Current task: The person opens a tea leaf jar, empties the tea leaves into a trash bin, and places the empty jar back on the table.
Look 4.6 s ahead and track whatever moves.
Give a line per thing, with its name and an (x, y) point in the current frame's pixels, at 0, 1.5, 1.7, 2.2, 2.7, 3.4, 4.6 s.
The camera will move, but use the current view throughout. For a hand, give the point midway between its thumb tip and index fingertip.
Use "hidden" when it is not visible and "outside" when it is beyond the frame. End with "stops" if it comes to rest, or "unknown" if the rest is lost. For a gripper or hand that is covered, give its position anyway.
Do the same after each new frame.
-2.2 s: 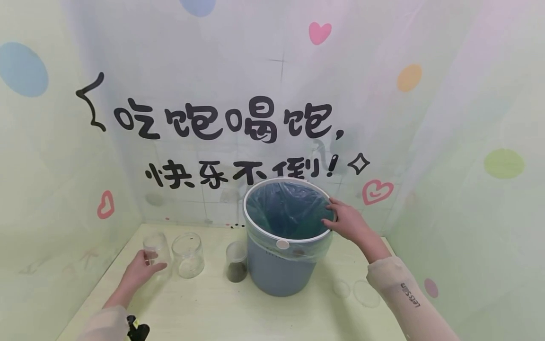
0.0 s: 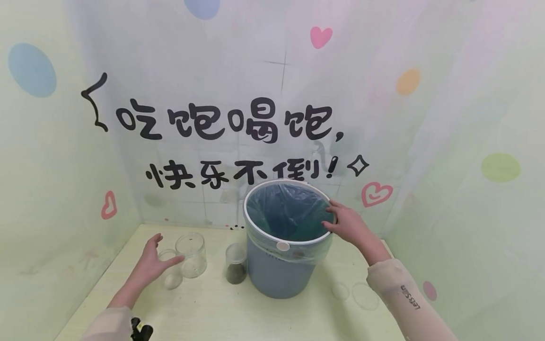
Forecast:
left hand: (164, 245) (201, 240) (204, 240) (210, 245) (214, 249) (219, 255) (221, 264)

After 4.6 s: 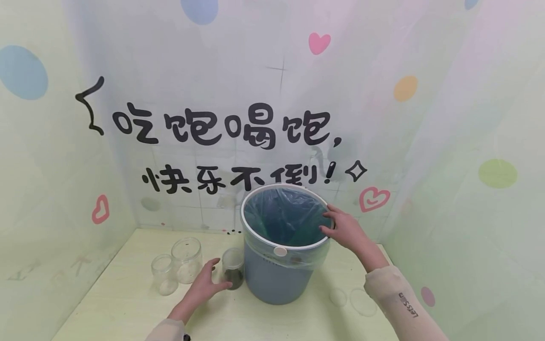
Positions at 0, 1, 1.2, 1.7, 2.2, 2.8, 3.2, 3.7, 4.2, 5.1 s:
clear tea leaf jar: (233, 272) (233, 273) (233, 274) (235, 279) (229, 278) (221, 257) (218, 238) (216, 196) (241, 184) (265, 189)
clear tea jar lid: (232, 257) (233, 259) (233, 260) (235, 266) (230, 263) (222, 239) (221, 218) (222, 175) (249, 169) (280, 181)
left hand: (217, 270) (222, 272) (223, 273) (226, 273) (222, 271) (215, 249) (211, 228) (213, 190) (237, 178) (260, 187)
right hand: (314, 221) (314, 221) (314, 221) (314, 221) (314, 221) (313, 220) (313, 215) (310, 202) (299, 185) (268, 177)

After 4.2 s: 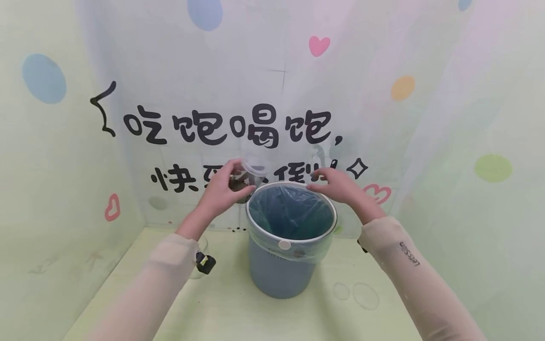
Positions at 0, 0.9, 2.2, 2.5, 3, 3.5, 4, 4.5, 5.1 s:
clear tea leaf jar: (246, 181) (269, 185) (274, 192) (273, 191) (274, 193) (272, 193) (273, 196) stops
clear tea jar lid: (254, 167) (284, 178) (288, 188) (287, 188) (289, 190) (287, 189) (288, 193) stops
left hand: (243, 175) (264, 184) (269, 191) (268, 191) (268, 192) (267, 192) (268, 194) (266, 196) (265, 198)
right hand: (301, 182) (271, 174) (277, 183) (276, 182) (278, 183) (276, 182) (276, 184) (272, 190) (274, 190)

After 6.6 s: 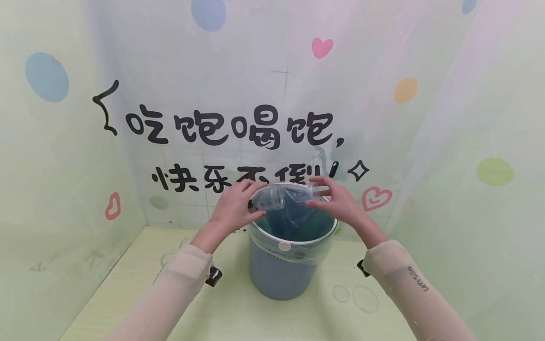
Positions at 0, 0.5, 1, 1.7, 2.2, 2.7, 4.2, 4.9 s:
clear tea jar lid: (314, 193) (324, 192) (337, 196) (356, 203) (356, 222) (353, 246) (345, 276) (344, 278)
left hand: (258, 199) (258, 199) (257, 199) (255, 200) (254, 201) (251, 202) (245, 199) (245, 200)
right hand: (300, 191) (311, 192) (322, 195) (339, 201) (344, 221) (342, 244) (338, 276) (339, 273)

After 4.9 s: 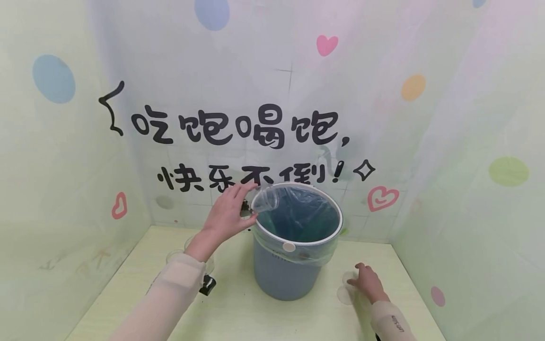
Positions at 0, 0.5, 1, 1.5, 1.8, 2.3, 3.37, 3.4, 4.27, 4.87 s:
clear tea leaf jar: (261, 201) (260, 201) (261, 201) (261, 201) (260, 201) (261, 201) (262, 195) (262, 194) (266, 165) (272, 159)
left hand: (249, 200) (248, 201) (249, 200) (249, 200) (248, 201) (249, 200) (251, 194) (251, 193) (257, 163) (261, 156)
right hand: (345, 274) (350, 268) (355, 252) (349, 231) (345, 219) (334, 205) (326, 215) (326, 215) unknown

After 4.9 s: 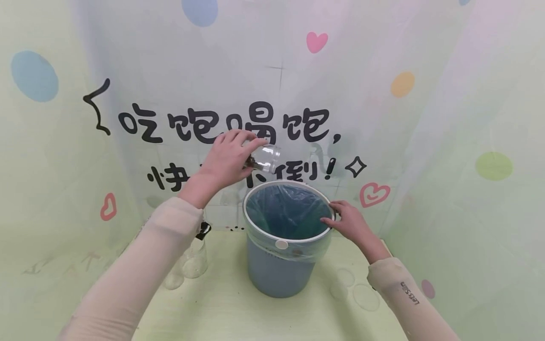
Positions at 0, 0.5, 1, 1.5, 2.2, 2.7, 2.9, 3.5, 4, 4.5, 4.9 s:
clear tea leaf jar: (263, 157) (265, 153) (266, 153) (268, 155) (270, 157) (271, 162) (271, 161) (267, 173) (269, 171) (269, 175) (269, 177)
left hand: (252, 154) (253, 149) (253, 150) (256, 153) (257, 151) (260, 154) (259, 154) (255, 165) (256, 161) (260, 168) (259, 171)

